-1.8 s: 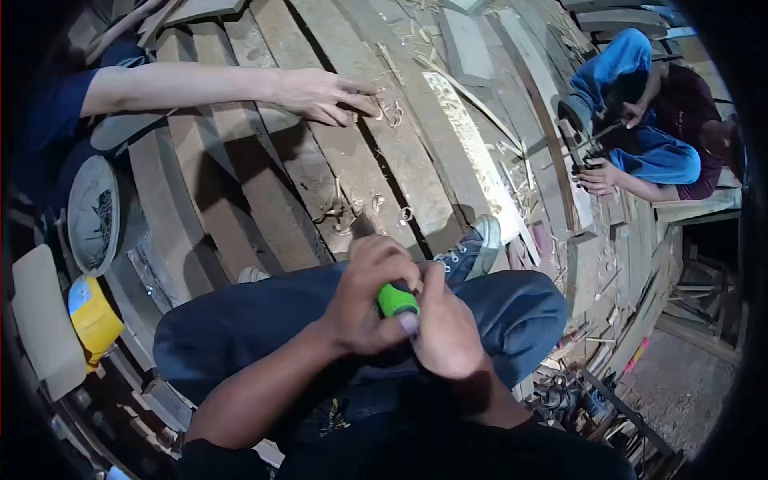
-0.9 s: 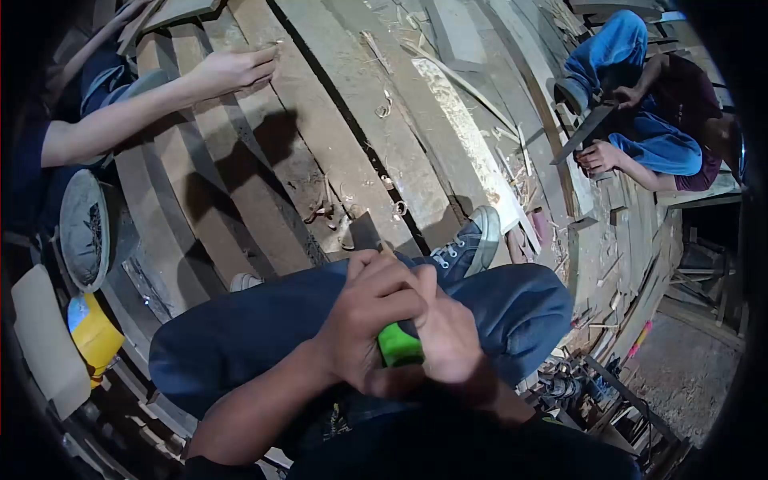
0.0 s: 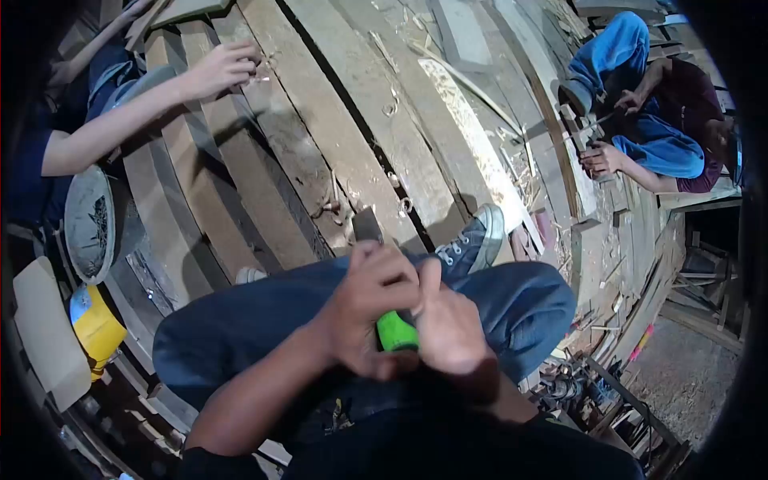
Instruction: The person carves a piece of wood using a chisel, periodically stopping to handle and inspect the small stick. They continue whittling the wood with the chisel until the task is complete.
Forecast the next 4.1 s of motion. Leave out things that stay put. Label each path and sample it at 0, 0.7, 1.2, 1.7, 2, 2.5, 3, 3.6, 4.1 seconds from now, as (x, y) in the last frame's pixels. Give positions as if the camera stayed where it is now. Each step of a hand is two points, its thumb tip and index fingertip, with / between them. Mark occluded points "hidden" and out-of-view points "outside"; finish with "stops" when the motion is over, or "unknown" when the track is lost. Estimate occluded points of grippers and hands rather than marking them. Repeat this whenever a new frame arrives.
green-handled chisel: (392, 322) (391, 301) (402, 316) (409, 316) (411, 335) (402, 322) (404, 355) (398, 296) (394, 283)
small wooden stick: (390, 244) hidden hidden hidden (402, 253) (396, 247) (405, 257) hidden hidden
left hand: (425, 366)/(414, 314) (415, 338)/(404, 294) (428, 361)/(417, 309) (436, 356)/(423, 308) (436, 375)/(425, 321) (429, 359)/(417, 309) (435, 409)/(429, 335) (426, 333)/(410, 288) (424, 313)/(410, 273)
right hand: (407, 303)/(420, 285) (412, 305)/(426, 280) (409, 305)/(424, 282) (411, 295)/(429, 276) (414, 294)/(424, 279) (415, 286)/(427, 281) (411, 290)/(417, 272) (412, 295)/(413, 276) (415, 300)/(416, 266)

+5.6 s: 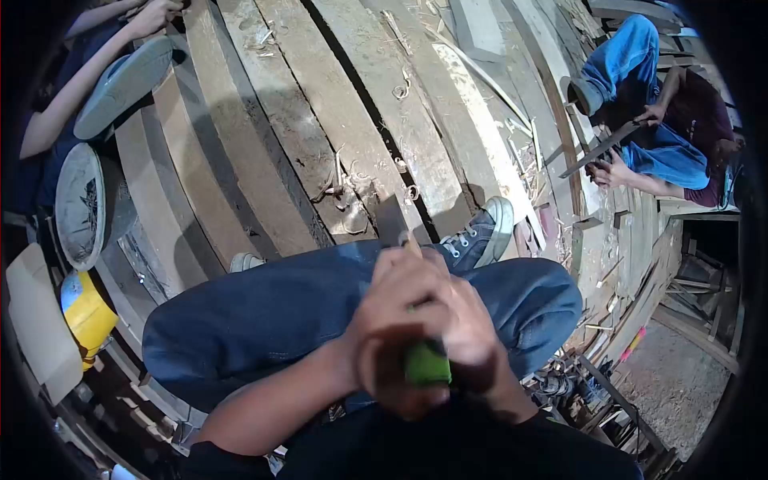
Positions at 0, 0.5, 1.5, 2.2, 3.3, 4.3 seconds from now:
green-handled chisel: (422, 352) (423, 349) (423, 309) (434, 323) (421, 271) (414, 279)
small wooden stick: (413, 246) (415, 247) (409, 220) hidden hidden hidden
left hand: (448, 403)/(442, 329) (447, 400)/(439, 334) (458, 367)/(446, 310) (452, 334)/(440, 284) (450, 321)/(428, 278) (448, 332)/(429, 287)
right hand: (402, 305)/(416, 269) (415, 300)/(408, 280) (410, 312)/(414, 279) (412, 311)/(409, 271) (412, 316)/(417, 298) (412, 317)/(420, 299)

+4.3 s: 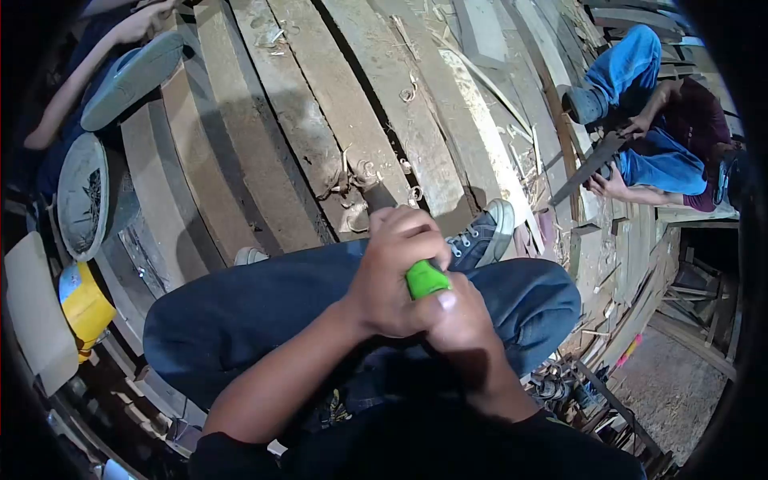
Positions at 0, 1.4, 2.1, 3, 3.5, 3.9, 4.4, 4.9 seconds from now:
green-handled chisel: (420, 272) (363, 219) (242, 198) (425, 306) (433, 321) (428, 305) (392, 315) (421, 319)
small wooden stick: hidden (429, 125) (430, 158) (413, 198) (418, 202) (421, 207) (430, 199) (422, 217)
left hand: (453, 324)/(434, 281) (421, 215)/(392, 164) (258, 152)/(267, 156) (469, 425)/(463, 368) (478, 398)/(456, 336) (469, 365)/(449, 311) (451, 418)/(427, 329) (468, 434)/(464, 369)
right hand: (415, 312)/(424, 295) (488, 101)/(438, 63) (455, 169)/(455, 149) (446, 249)/(445, 216) (439, 239)/(438, 211) (445, 247)/(445, 218) (455, 231)/(470, 226) (445, 257)/(459, 254)

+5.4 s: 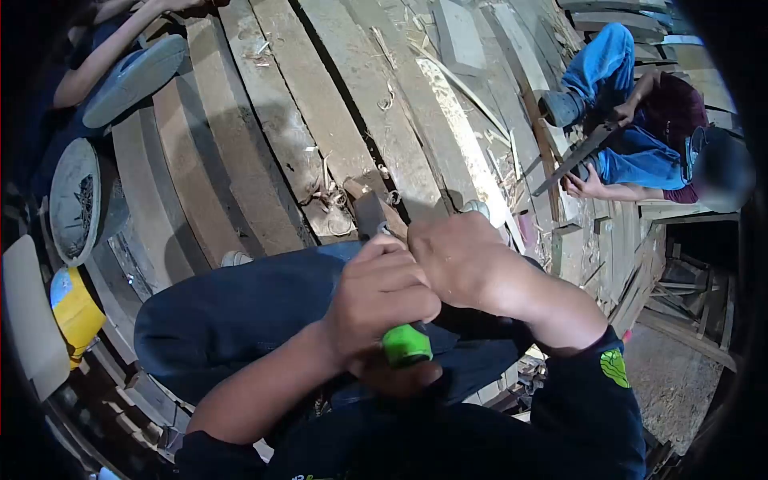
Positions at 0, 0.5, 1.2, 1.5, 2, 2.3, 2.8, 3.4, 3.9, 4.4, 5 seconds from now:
green-handled chisel: (394, 300) (393, 294) (398, 302) (392, 298) (401, 305) (398, 309) (396, 279) (399, 307) (404, 286) (392, 259) (399, 259)
small wooden stick: (394, 221) (396, 219) (399, 218) (397, 221) (403, 221) (399, 218) (397, 216) (394, 215) (396, 214) (389, 206) (390, 199)
left hand: (442, 370)/(416, 324) (441, 365)/(418, 321) (447, 415)/(433, 355) (441, 378)/(415, 326) (455, 410)/(437, 350) (450, 385)/(424, 336) (442, 324)/(415, 291) (456, 375)/(423, 328) (449, 340)/(426, 301) (436, 286)/(407, 262) (442, 290)/(416, 260)
right hand: (413, 255)/(427, 253) (425, 258)/(431, 249) (422, 254)/(437, 261) (420, 259)/(433, 260) (422, 255)/(435, 259) (424, 254)/(438, 258) (430, 258)/(441, 261) (426, 255)/(434, 260) (427, 254)/(438, 257) (421, 250)/(440, 252) (425, 242)/(419, 181)

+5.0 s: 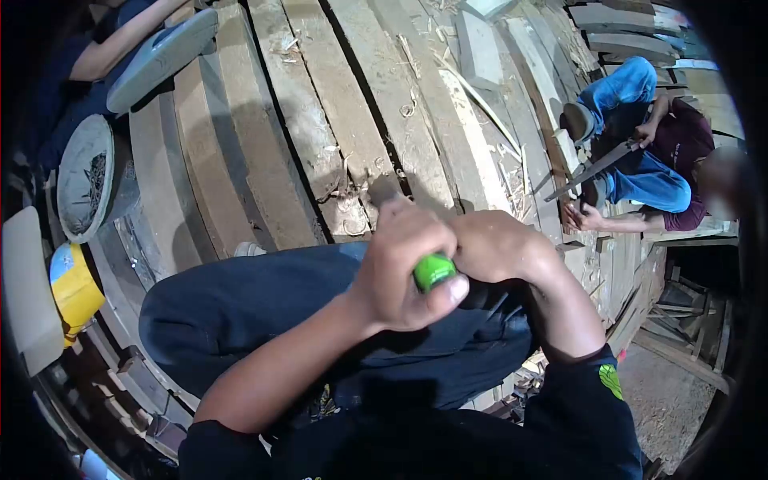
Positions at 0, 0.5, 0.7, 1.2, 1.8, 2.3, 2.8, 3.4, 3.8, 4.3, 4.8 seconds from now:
green-handled chisel: (424, 258) (414, 256) (426, 280) (432, 286) (419, 256) (429, 273) (433, 294) (372, 235) (389, 228) (380, 224) (384, 231)
small wooden stick: (410, 203) (421, 214) (425, 219) (425, 214) (425, 212) (423, 212) (425, 215) (432, 199) (431, 207) (407, 201) (410, 208)
left hand: (464, 289)/(438, 261) (457, 295)/(435, 266) (459, 324)/(440, 296) (470, 349)/(454, 305) (455, 283)/(432, 257) (472, 319)/(445, 285) (474, 353)/(454, 317) (432, 227)/(399, 198) (414, 224)/(416, 191) (421, 212)/(409, 184) (419, 213)/(413, 191)
right hand: (442, 246)/(438, 188) (448, 251)/(443, 188) (449, 255)/(446, 217) (442, 228)/(458, 241) (442, 232)/(453, 243) (442, 230)/(456, 240) (446, 245)/(460, 237) (463, 210)/(476, 197) (446, 226)/(442, 199) (640, 370)/(585, 405) (655, 366)/(636, 398)

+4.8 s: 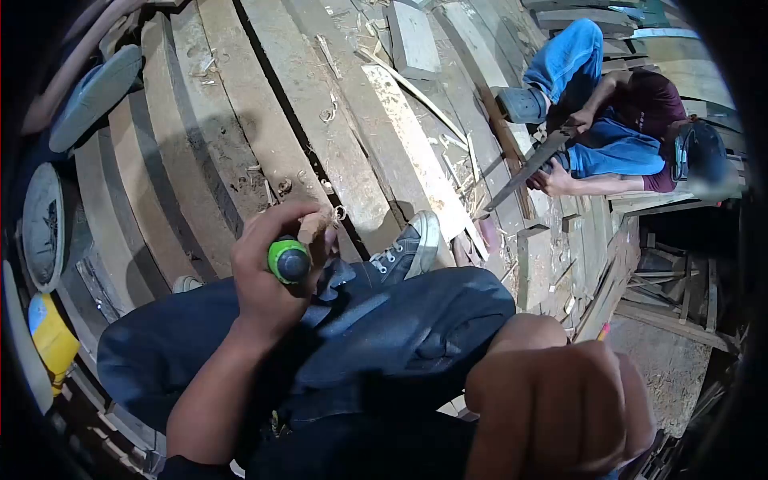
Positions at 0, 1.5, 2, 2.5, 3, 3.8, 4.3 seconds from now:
green-handled chisel: (288, 258) (302, 264) (294, 253) (177, 282) (137, 308) (253, 238) (190, 219)
small wooden stick: (313, 228) (329, 235) (314, 234) (321, 196) (319, 203) (272, 180) (270, 163)
left hand: (325, 232)/(314, 209) (336, 242)/(324, 221) (330, 244)/(315, 217) (149, 312)/(222, 244) (57, 351)/(150, 307) (303, 221)/(282, 195) (206, 176)/(204, 175)
right hand: (605, 439)/(593, 445) (661, 366)/(589, 390) (310, 266)/(297, 227) (343, 194)/(339, 172) (339, 209)/(346, 192) (303, 215)/(292, 123) (377, 178)/(367, 154)

